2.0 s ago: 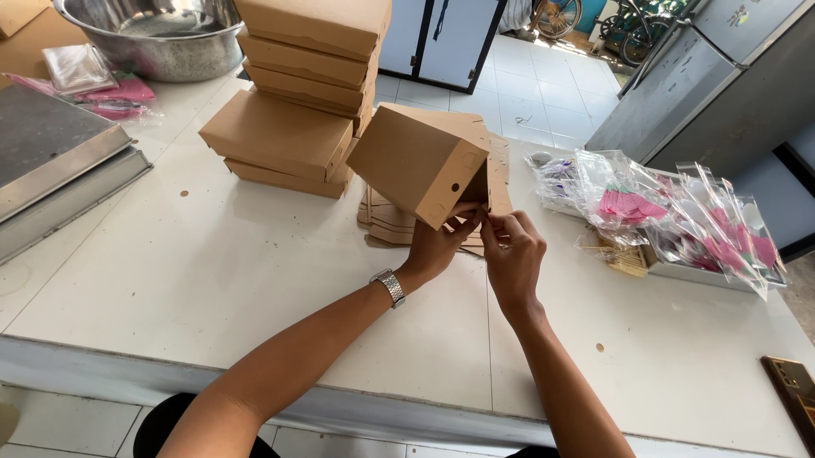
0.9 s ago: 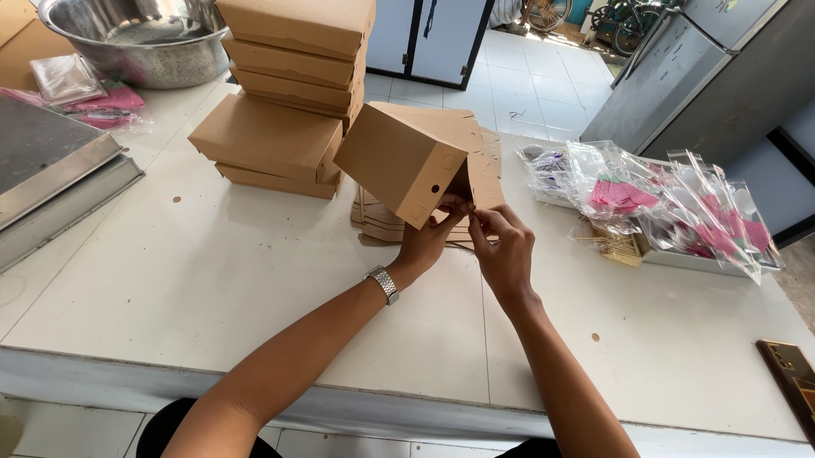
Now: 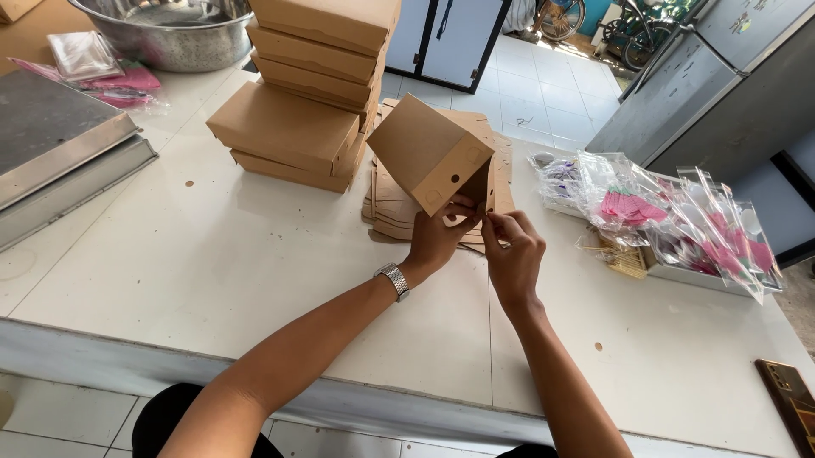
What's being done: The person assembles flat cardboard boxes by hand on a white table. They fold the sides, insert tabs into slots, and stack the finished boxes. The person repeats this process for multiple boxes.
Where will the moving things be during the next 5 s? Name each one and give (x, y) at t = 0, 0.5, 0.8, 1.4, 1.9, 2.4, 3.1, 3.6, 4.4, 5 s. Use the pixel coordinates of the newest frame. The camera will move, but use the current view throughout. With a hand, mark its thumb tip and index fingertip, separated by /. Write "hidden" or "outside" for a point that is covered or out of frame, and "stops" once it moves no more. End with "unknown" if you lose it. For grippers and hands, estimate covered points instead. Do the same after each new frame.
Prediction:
brown cardboard box: (436, 155) (427, 158) (427, 161) (422, 177) (438, 171) (607, 204) (510, 151) (472, 165) (465, 195) (468, 219)
left hand: (480, 217)/(474, 204) (480, 209)/(479, 203) (487, 211)/(486, 205) (485, 210)/(486, 207) (498, 232)/(494, 227) (483, 229)/(474, 240) (447, 197)/(448, 200) (427, 174)/(440, 164) (407, 181)/(393, 169) (402, 183)/(412, 172)
right hand: (487, 219)/(488, 215) (487, 216)/(488, 208) (493, 215)/(491, 209) (491, 216)/(488, 212) (471, 247)/(490, 219) (492, 231)/(496, 228) (541, 214)/(537, 208) (514, 199)/(520, 194) (499, 213)/(514, 201) (517, 215)/(515, 212)

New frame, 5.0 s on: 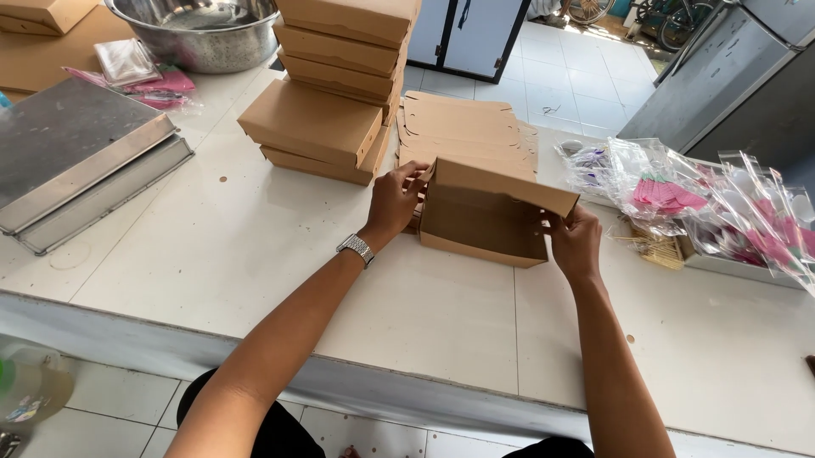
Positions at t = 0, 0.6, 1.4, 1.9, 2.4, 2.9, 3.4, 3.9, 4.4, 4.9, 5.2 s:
brown cardboard box: (492, 211) (486, 211) (488, 149) (493, 179) (493, 168) (501, 150) (506, 170) (511, 176) (509, 177) stops
left hand: (424, 177)/(434, 165) (417, 193)/(434, 169) (486, 203)/(417, 132) (463, 186)/(470, 145) (477, 202)/(488, 169) (483, 207)/(463, 144) (481, 202)/(474, 144) (485, 209)/(501, 187) (485, 209)/(505, 198) (478, 205)/(505, 206) (475, 208)/(503, 205)
right hand: (543, 207)/(540, 204) (546, 227)/(540, 187) (479, 226)/(532, 186) (500, 221)/(540, 184) (515, 214)/(518, 189) (512, 213)/(524, 202) (507, 224)/(542, 189) (523, 218)/(548, 193) (532, 218)/(550, 197) (532, 218)/(550, 199) (520, 218)/(538, 196)

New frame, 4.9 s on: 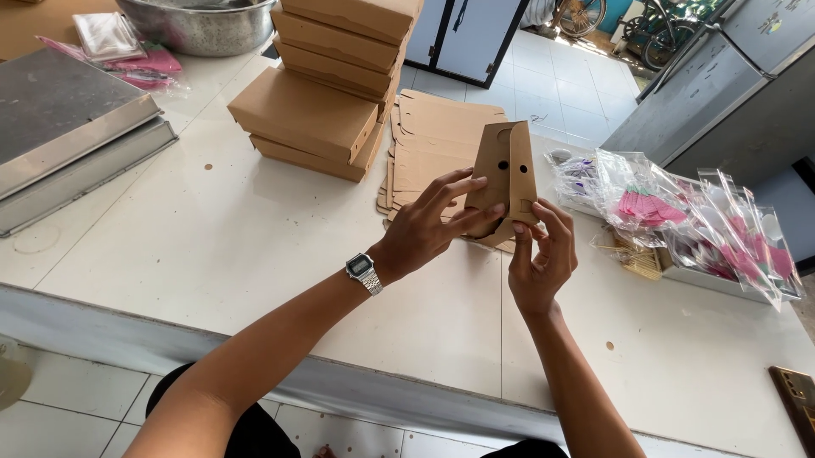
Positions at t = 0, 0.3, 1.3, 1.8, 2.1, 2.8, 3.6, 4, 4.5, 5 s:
brown cardboard box: (502, 181) (496, 181) (473, 177) (495, 183) (497, 221) (478, 184) (538, 220) (535, 193) (521, 196) (525, 245)
left hand: (470, 208)/(497, 209) (466, 210)/(495, 209) (415, 143)/(415, 140) (423, 163)/(430, 195) (474, 232)/(472, 176) (461, 216)/(453, 199) (498, 270)/(511, 219) (489, 244)/(481, 195) (498, 286)/(500, 231) (493, 255)/(460, 160)
right hand: (522, 223)/(541, 205) (511, 222)/(529, 202) (497, 219)/(532, 178) (527, 212)/(579, 174) (566, 206)/(577, 179) (545, 199)/(558, 186) (543, 218)/(534, 214) (577, 201)/(623, 197) (556, 202)/(523, 191) (509, 232)/(491, 244)

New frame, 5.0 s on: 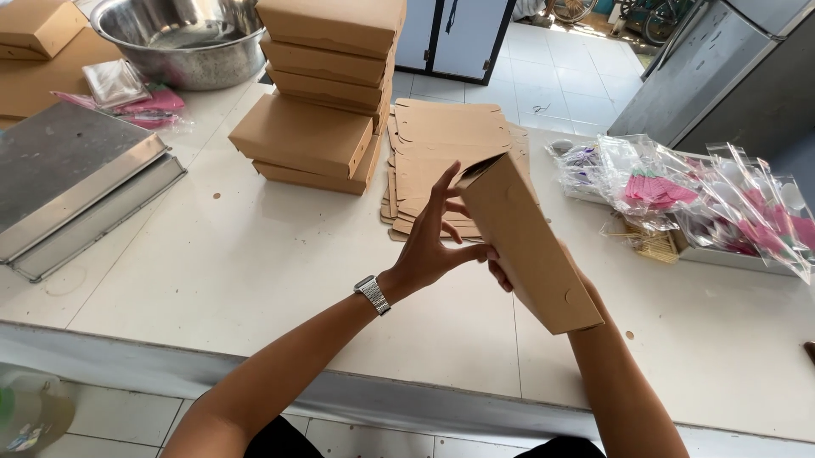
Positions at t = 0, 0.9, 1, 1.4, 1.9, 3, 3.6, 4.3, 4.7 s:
brown cardboard box: (527, 242) (489, 173) (482, 180) (488, 197) (495, 182) (279, 105) (287, 110) (304, 113) (302, 112)
left hand: (493, 255)/(451, 164) (420, 170)/(441, 185) (421, 178)/(438, 197) (403, 167)/(426, 185) (402, 163)/(454, 200) (221, 91)/(200, 90) (233, 104)/(224, 115) (254, 108)/(243, 115) (329, 151)/(322, 139)
right hand: (510, 229)/(495, 243) (572, 200)/(521, 193) (567, 202)/(517, 185) (542, 212)/(569, 163) (549, 198)/(543, 196) (502, 218)/(503, 188) (502, 218)/(497, 202) (498, 221)/(490, 209) (498, 226)/(498, 214)

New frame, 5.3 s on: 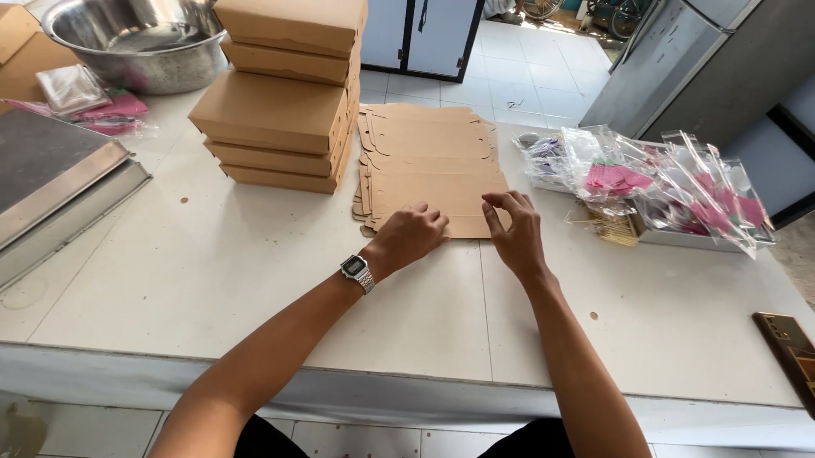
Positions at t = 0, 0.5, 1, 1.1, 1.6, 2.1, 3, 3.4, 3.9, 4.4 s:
flat die-cut cardboard box blank: (430, 170) (440, 124) (428, 152) (417, 153) (429, 192) (437, 252) (425, 280) (428, 280) (426, 274) (429, 257)
left hand: (443, 240)/(439, 225) (401, 163)/(404, 154) (451, 233)/(453, 214) (472, 220)/(466, 225) (417, 270)/(416, 242) (409, 351)/(408, 322) (410, 376)/(408, 374) (416, 334)/(425, 316) (426, 348)/(418, 338) (422, 350)/(416, 328)
right hand: (486, 205)/(482, 197) (545, 183)/(555, 170) (447, 225)/(459, 188) (460, 227)/(459, 204) (452, 261)/(452, 242) (447, 352)/(456, 330) (479, 376)/(455, 362) (455, 338)/(448, 334) (435, 357)/(444, 345) (433, 356)/(456, 332)

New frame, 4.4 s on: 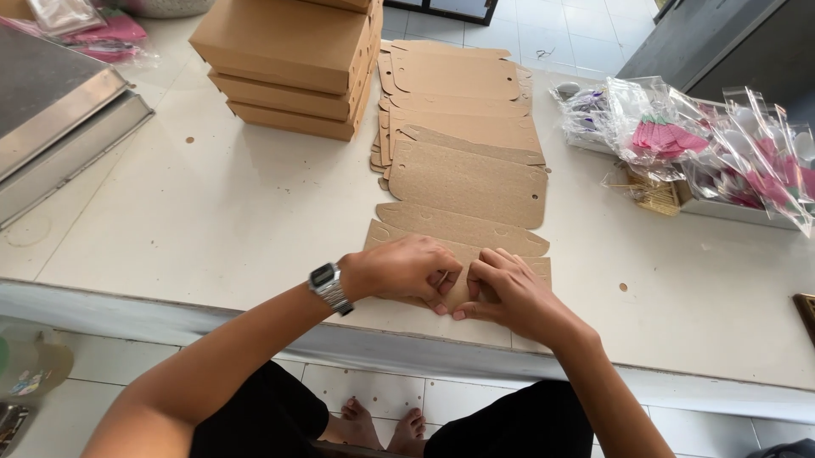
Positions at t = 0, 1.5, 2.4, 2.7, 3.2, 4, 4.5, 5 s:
flat die-cut cardboard box blank: (463, 219) (465, 235) (453, 265) (430, 247) (402, 258) (455, 268) (491, 193) (466, 220)
left hand: (441, 314)/(437, 291) (423, 334)/(440, 319) (418, 350)/(427, 354) (378, 322)/(359, 308) (405, 360)/(364, 285) (355, 282)/(350, 181) (346, 153)/(408, 132) (483, 327)/(467, 306)
right hand: (452, 321)/(478, 297) (458, 347)/(456, 327) (486, 362)/(477, 364) (426, 396)/(437, 362) (423, 381)/(441, 345) (609, 331)/(605, 304) (577, 352)/(548, 316) (455, 369)/(471, 331)

